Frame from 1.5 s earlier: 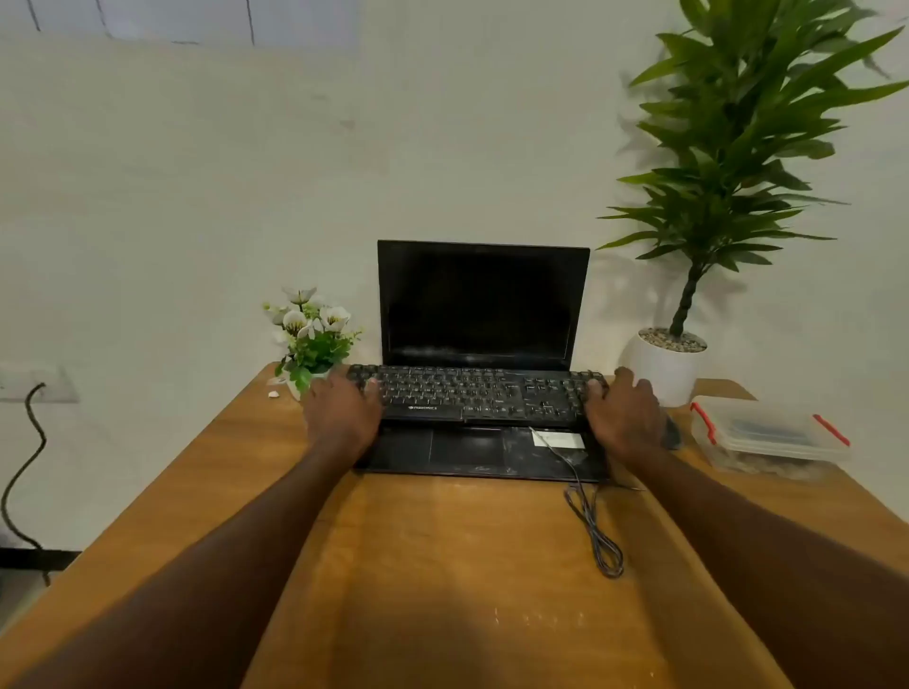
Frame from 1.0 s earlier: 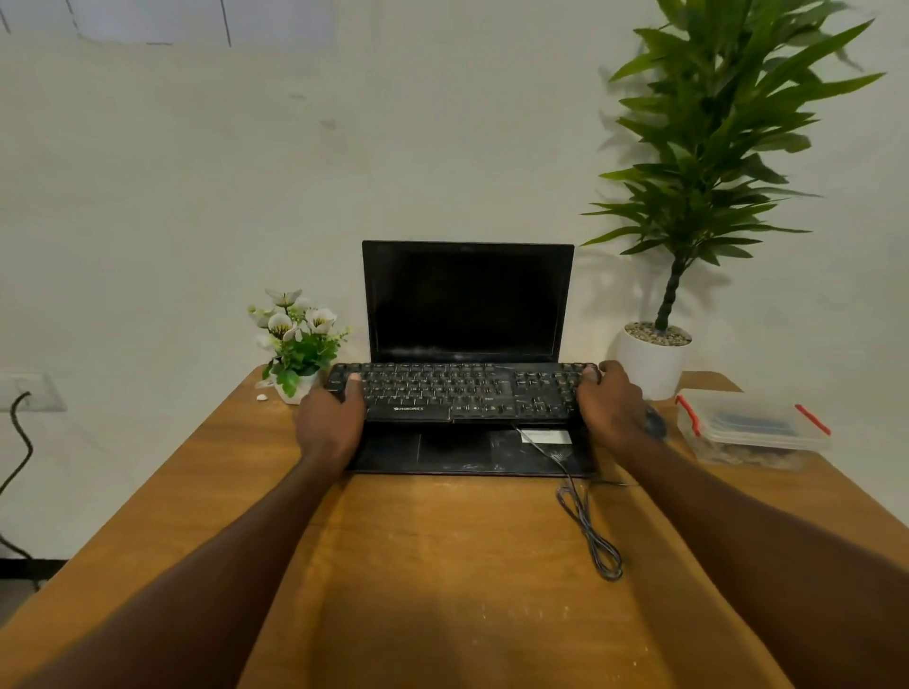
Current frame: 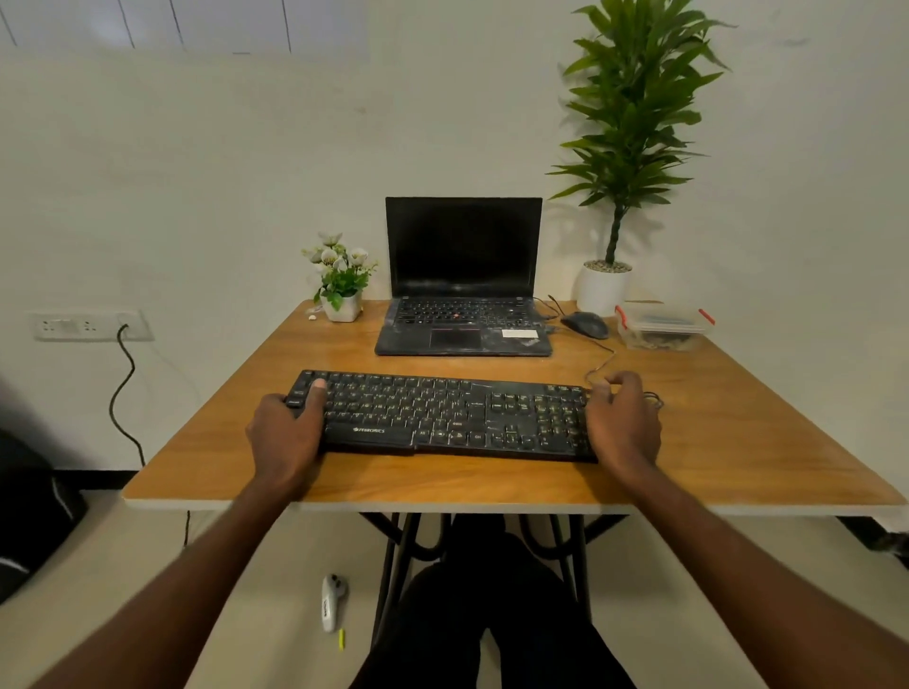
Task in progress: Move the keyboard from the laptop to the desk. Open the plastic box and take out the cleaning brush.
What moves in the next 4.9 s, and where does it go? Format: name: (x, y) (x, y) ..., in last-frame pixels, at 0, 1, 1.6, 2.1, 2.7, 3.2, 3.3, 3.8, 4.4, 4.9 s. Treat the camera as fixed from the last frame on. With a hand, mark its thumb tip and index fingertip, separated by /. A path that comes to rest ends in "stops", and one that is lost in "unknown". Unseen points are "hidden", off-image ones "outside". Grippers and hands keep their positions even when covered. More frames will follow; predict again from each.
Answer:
clear plastic box with red clips: (662, 332) (662, 332) (662, 332) (662, 332) (662, 332) (660, 332) (662, 333) (678, 360) (690, 389) (697, 383)
translucent plastic lid: (665, 315) (665, 315) (665, 315) (665, 315) (665, 315) (661, 315) (664, 316) (677, 338) (687, 366) (693, 361)
left hand: (318, 378)/(297, 404) (510, 462)/(511, 366) (528, 439)/(512, 344) (525, 435)/(514, 348) (596, 357)/(582, 357) (642, 299)/(629, 293) (651, 298)/(631, 299) (660, 336)/(645, 333) (622, 362)/(624, 365) (637, 363)/(634, 372)
right hand: (606, 382)/(611, 379) (574, 373)/(569, 374) (574, 351)/(569, 342) (594, 372)/(594, 364) (647, 373)/(639, 361) (702, 313)/(697, 310) (703, 310)/(698, 313) (733, 347)/(731, 334) (746, 379)/(738, 360) (747, 375)/(744, 359)

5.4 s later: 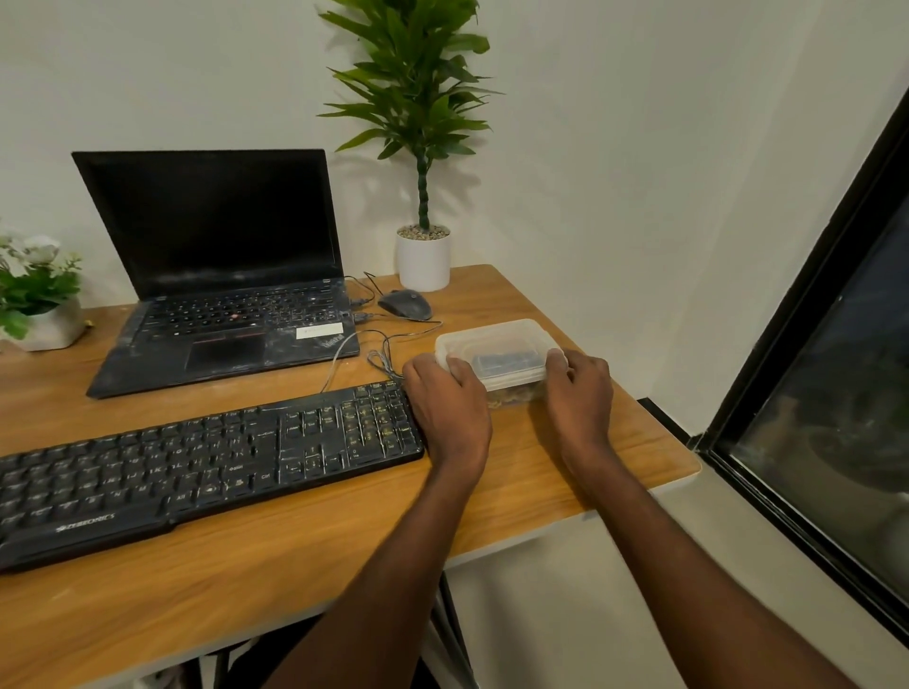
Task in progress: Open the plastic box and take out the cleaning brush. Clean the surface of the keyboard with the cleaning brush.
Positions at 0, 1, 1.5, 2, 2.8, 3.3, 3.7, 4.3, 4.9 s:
clear plastic box with red clips: (508, 384) (509, 361) stops
translucent plastic lid: (501, 352) (554, 486) (510, 503) (510, 503) (510, 503) (510, 503) (510, 503) hidden hidden
black cleaning brush: hidden (508, 365) (508, 365) (500, 366) (483, 388) (467, 376) (366, 385) outside outside
left hand: (448, 358)/(445, 362) (454, 450)/(482, 442) (493, 420)/(472, 370) (497, 421)/(473, 374) (415, 388)/(424, 365) (405, 385)/(418, 366) (252, 392)/(262, 358) outside outside
right hand: (562, 350)/(558, 349) (604, 417)/(599, 409) (517, 343)/(505, 334) (516, 367)/(500, 355) (485, 372)/(468, 357) (468, 349)/(447, 351) (370, 368)/(391, 356) outside/(23, 369) outside

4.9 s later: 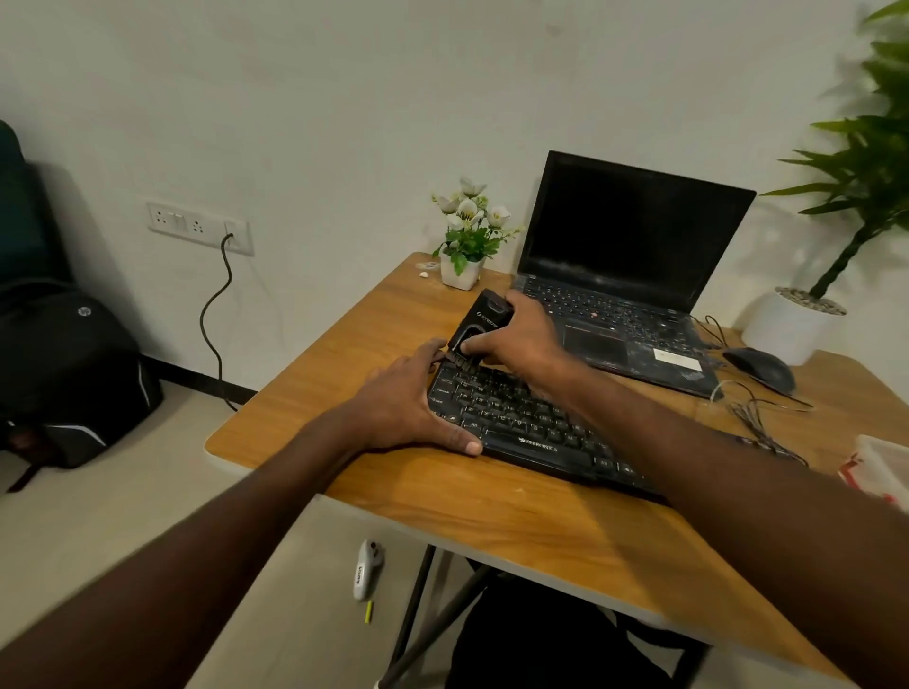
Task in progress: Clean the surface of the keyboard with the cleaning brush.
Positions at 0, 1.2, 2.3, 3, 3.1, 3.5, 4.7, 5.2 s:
black cleaning brush: (479, 327) (493, 309) (475, 324) (480, 320) (489, 336) (502, 324) (515, 342) (535, 335)
right hand: (462, 348)/(486, 309) (477, 337)/(489, 269) (466, 348)/(465, 282) (473, 348)/(473, 284) (483, 356)/(480, 293) (491, 349)/(493, 281) (508, 365)/(502, 300) (527, 359)/(525, 295)

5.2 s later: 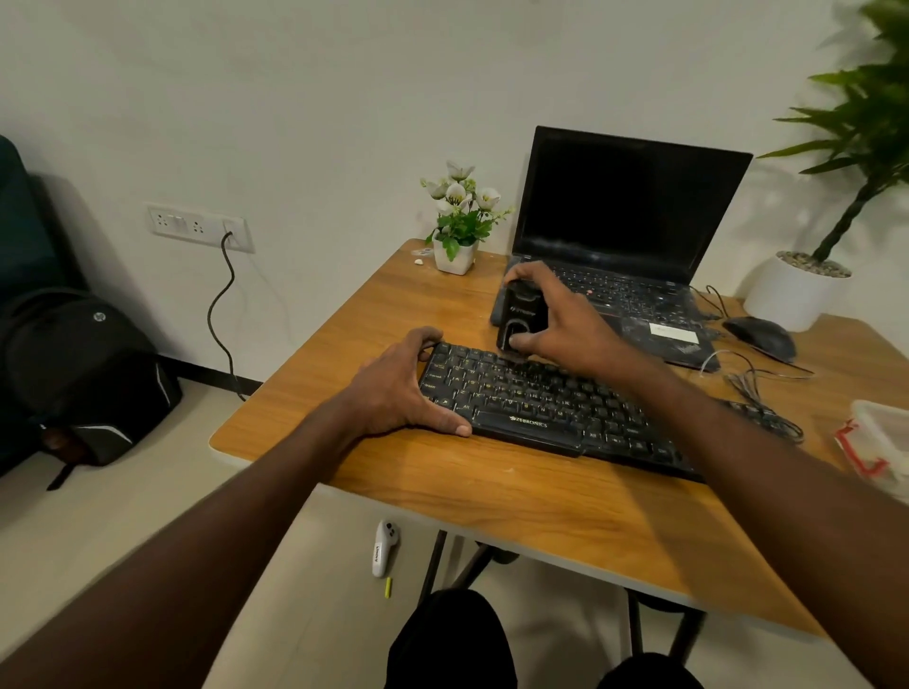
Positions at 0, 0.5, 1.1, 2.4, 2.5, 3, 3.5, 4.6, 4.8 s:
black cleaning brush: (521, 318) (551, 321) (569, 328) (596, 329) (597, 348) (603, 345) (655, 352) (690, 350) (700, 357)
left hand: (475, 433)/(450, 334) (474, 433)/(449, 335) (473, 435)/(449, 337) (541, 379)/(525, 376) stops
right hand: (516, 343)/(511, 279) (544, 347)/(539, 287) (566, 352)/(561, 293) (585, 355)/(588, 293) (590, 368)/(585, 307) (596, 363)/(597, 304) (649, 370)/(647, 308) (680, 377)/(683, 312) (690, 383)/(692, 316)

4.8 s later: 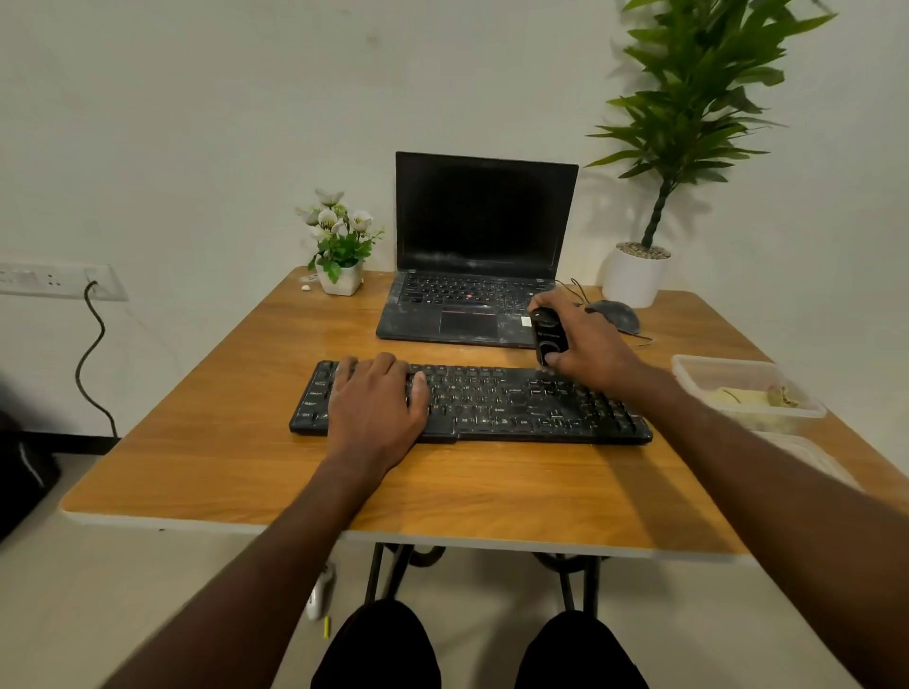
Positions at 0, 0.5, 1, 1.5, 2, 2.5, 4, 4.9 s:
black cleaning brush: (548, 338) (615, 325) (596, 337) (602, 343) (621, 349) (617, 346) (635, 342) (408, 320)
left hand: (418, 374)/(406, 384) (542, 378)/(522, 367) (570, 392)/(535, 389) (571, 393)/(534, 391) (570, 394)/(531, 392) (570, 393)/(531, 393) (571, 392)/(534, 390) (333, 435)/(301, 340)
right hand: (545, 361)/(536, 304) (600, 348)/(614, 285) (588, 361)/(589, 300) (595, 363)/(593, 304) (612, 371)/(608, 313) (607, 366)/(607, 308) (622, 364)/(634, 307) (397, 342)/(396, 270)

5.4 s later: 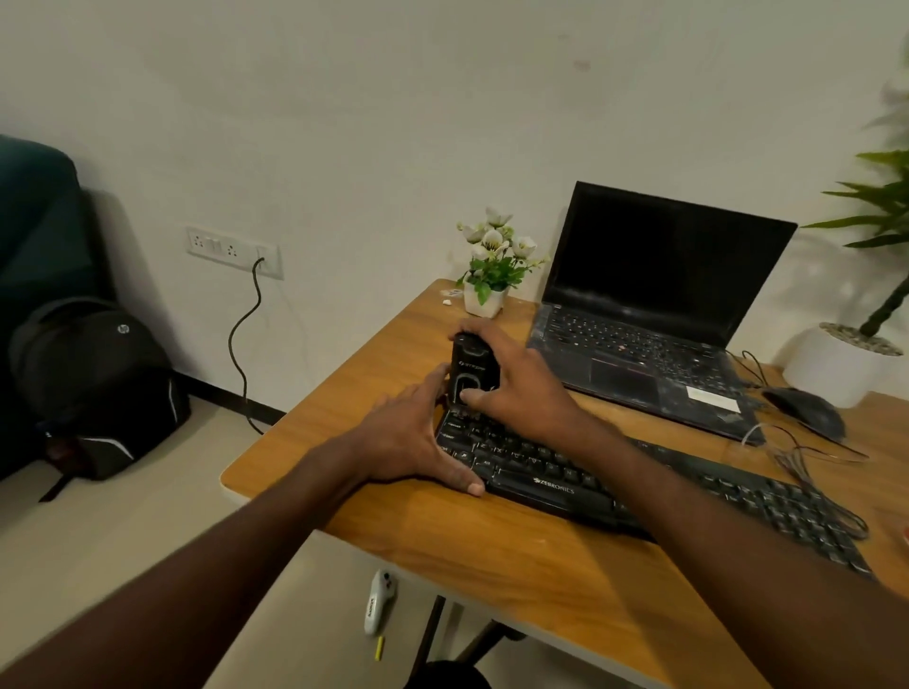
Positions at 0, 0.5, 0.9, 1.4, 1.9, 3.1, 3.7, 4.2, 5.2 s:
black cleaning brush: (473, 371) (477, 374) (484, 365) (508, 367) (503, 376) (545, 396) (548, 385) (607, 389) (601, 407)
left hand: (485, 490)/(462, 363) (487, 489)/(462, 366) (488, 492)/(463, 370) (485, 492)/(461, 372) (489, 494)/(462, 377) (486, 492)/(464, 376) (486, 492)/(463, 375) (500, 438)/(471, 378) (540, 435)/(529, 426)
right hand: (466, 392)/(458, 326) (470, 399)/(459, 336) (473, 386)/(468, 321) (497, 391)/(493, 326) (495, 396)/(493, 333) (539, 415)/(525, 354) (539, 405)/(531, 337) (591, 406)/(601, 340) (604, 429)/(583, 363)

